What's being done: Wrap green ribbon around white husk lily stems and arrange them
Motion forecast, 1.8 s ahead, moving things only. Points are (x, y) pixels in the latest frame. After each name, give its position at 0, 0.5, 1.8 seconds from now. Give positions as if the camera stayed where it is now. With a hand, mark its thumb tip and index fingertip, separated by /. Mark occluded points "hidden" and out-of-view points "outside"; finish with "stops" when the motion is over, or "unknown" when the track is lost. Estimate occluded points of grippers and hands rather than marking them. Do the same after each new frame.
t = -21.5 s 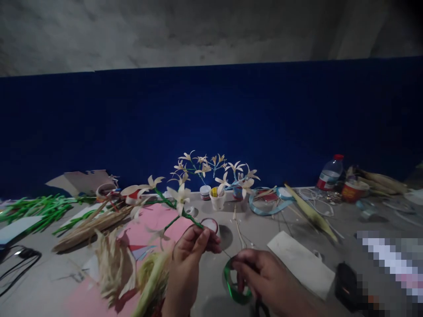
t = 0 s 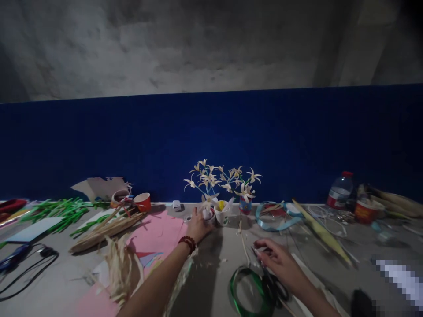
loop of green ribbon: (250, 291) (242, 280) (252, 272)
black-handled scissors: (271, 282) (264, 275) (272, 260)
right hand: (256, 250)/(253, 248) (264, 285)/(252, 260) (286, 272)/(282, 266)

